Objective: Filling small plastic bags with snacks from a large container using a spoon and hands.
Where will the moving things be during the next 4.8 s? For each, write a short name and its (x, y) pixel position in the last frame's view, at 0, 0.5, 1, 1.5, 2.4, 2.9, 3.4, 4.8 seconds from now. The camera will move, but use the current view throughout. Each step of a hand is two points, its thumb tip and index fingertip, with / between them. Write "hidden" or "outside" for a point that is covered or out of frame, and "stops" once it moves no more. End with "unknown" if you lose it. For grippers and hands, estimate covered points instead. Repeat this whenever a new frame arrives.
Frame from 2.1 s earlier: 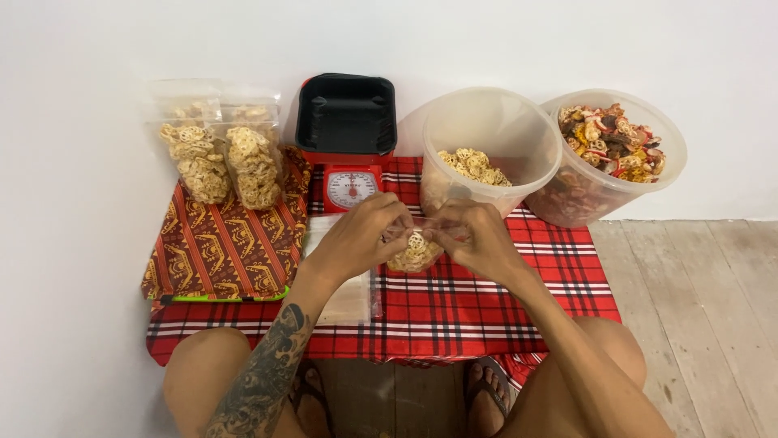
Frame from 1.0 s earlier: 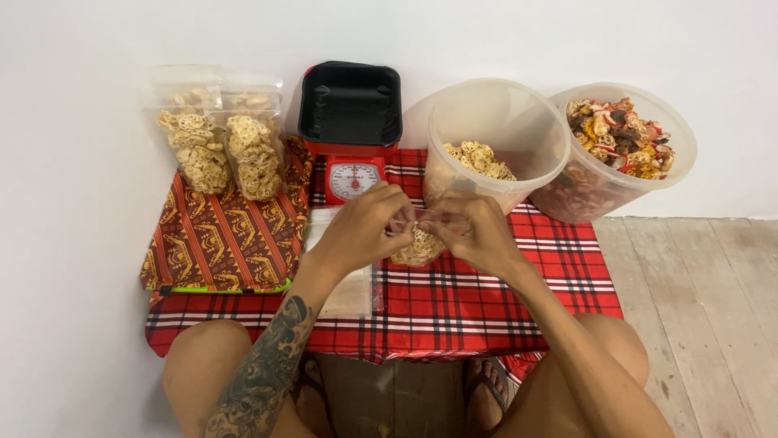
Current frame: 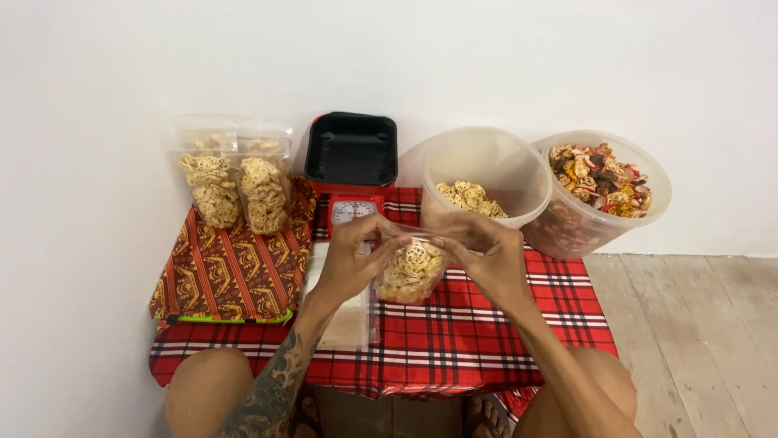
clear zip bag filled with pale snacks: (411, 268) (394, 239) (416, 267) (404, 257) (389, 228) (432, 236) (399, 209) (201, 199)
left hand: (411, 241)/(405, 239) (416, 230)/(403, 234) (424, 250)/(418, 229) (415, 250)/(392, 221) (426, 241)/(385, 218) (420, 263)/(397, 214) (385, 246)/(376, 202) (194, 226)/(188, 228)
right hand: (429, 243)/(434, 218) (416, 262)/(438, 206) (409, 292)/(408, 247) (406, 277)/(430, 238) (393, 281)/(432, 217) (422, 282)/(434, 222) (385, 252)/(406, 242) (207, 217)/(224, 206)

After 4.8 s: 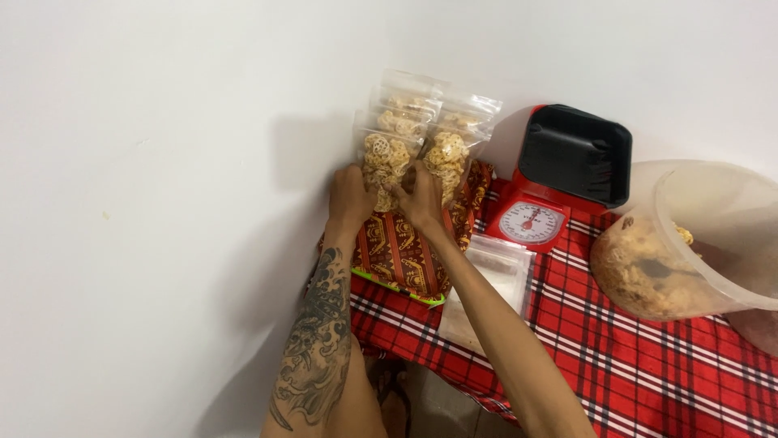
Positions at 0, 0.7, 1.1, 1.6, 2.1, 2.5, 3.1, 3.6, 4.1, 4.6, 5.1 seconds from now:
clear zip bag filled with pale snacks: (387, 163) (390, 168) (404, 171) stops
empty clear zip bag: (489, 292) (489, 292) (489, 292) (489, 292) (489, 292) (508, 301) (593, 290) (632, 269) (631, 270) (622, 270) (627, 284)
left hand: (371, 186)/(363, 186) (391, 172)/(385, 194) (496, 248)/(493, 247) (477, 260)/(488, 231) (480, 262)/(488, 245) (523, 242)/(522, 253) (588, 261)/(593, 269) (602, 268)/(608, 270) (635, 316)/(632, 312) (614, 314)/(590, 301) (617, 319)/(584, 309)
right hand: (386, 182)/(403, 175) (427, 204)/(433, 190) (557, 257)/(549, 274) (599, 296)/(604, 317) (606, 304)/(591, 288) (591, 291)/(581, 271) (607, 307)/(582, 294) (608, 312)/(608, 258) (626, 286)/(598, 276) (619, 301)/(601, 284) (620, 300)/(603, 287)

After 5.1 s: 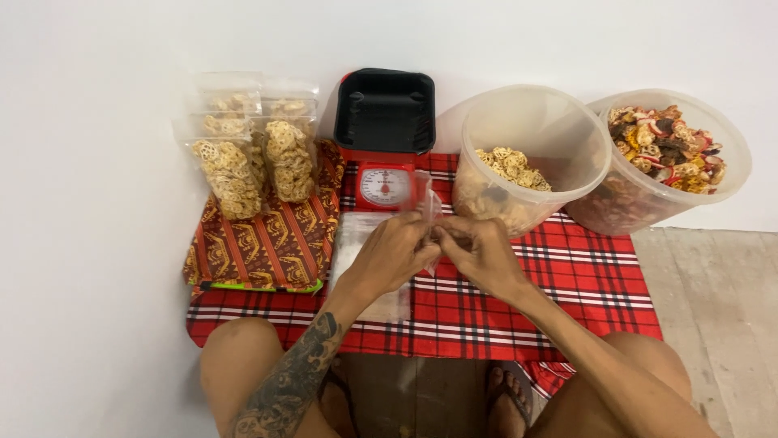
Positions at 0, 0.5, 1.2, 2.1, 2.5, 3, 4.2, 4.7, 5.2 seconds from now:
empty clear zip bag: (423, 219) (420, 218) (431, 217) (432, 223) (436, 233) (431, 233) (420, 226) stops
left hand: (443, 251)/(420, 251) (431, 254)/(411, 252) (442, 249)/(420, 249) (447, 253)/(421, 253) (452, 294)/(442, 199) (440, 286)/(445, 183) (432, 284)/(430, 174) (433, 281)/(428, 170) (430, 271)/(437, 172)
right hand: (438, 233)/(423, 227) (438, 242)/(423, 232) (438, 236)/(424, 223) (442, 245)/(429, 234) (446, 233)/(436, 233) (446, 235)/(437, 230) (500, 186)/(495, 207) (506, 202)/(518, 123) (448, 241)/(438, 229)

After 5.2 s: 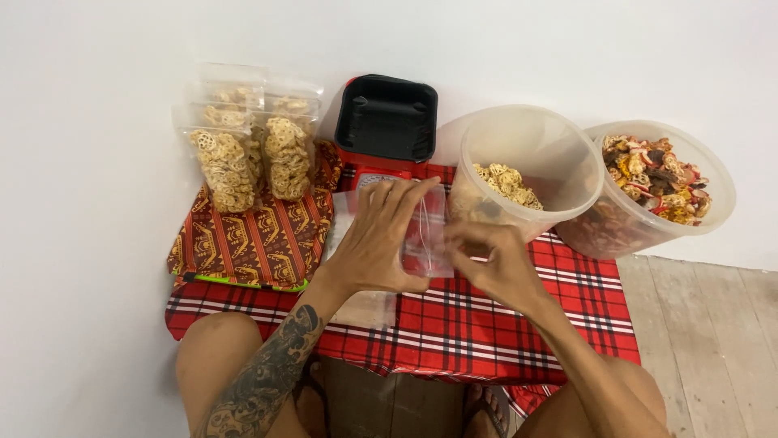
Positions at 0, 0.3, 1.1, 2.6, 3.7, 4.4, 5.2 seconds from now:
empty clear zip bag: (418, 231) (417, 230) (400, 227) (430, 216) (417, 202) stops
metal spoon: hidden hidden hidden hidden (537, 163) (489, 168) (536, 190)
left hand: (421, 280)/(436, 182) (422, 281)/(433, 180) (400, 197)/(392, 212) (438, 278)/(441, 161) (427, 261)/(427, 157) (428, 263)/(428, 165) (425, 265)/(427, 165)
right hand: (441, 252)/(432, 240) (453, 260)/(427, 260) (520, 219)/(511, 172) (539, 185)/(521, 183) (521, 195)/(547, 178) (513, 188)/(505, 173) (572, 197)/(562, 191)

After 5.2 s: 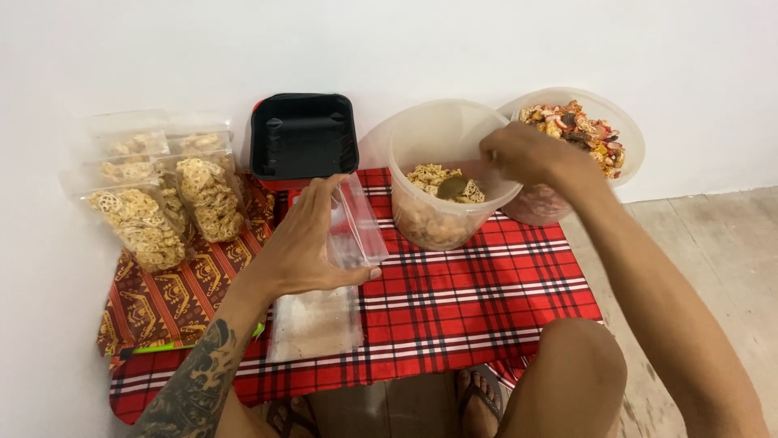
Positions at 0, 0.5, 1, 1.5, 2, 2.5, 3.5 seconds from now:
empty clear zip bag: (350, 225) (352, 226) (359, 225) (366, 219) (389, 237) (397, 229) (365, 226)
metal spoon: (462, 180) (488, 183) (463, 163) (439, 153) (439, 153) (439, 153) (434, 169)
left hand: (371, 281)/(350, 179) (376, 276)/(350, 176) (384, 278)/(358, 175) (398, 272)/(361, 166) (390, 286)/(380, 183) (391, 297)/(370, 194) (387, 258)/(360, 181)
right hand: (503, 175)/(493, 171) (495, 162)/(503, 157) (473, 140)/(465, 128) (433, 191)/(412, 183) (406, 233)/(396, 231) (437, 226)/(422, 210) (413, 148)/(427, 154)

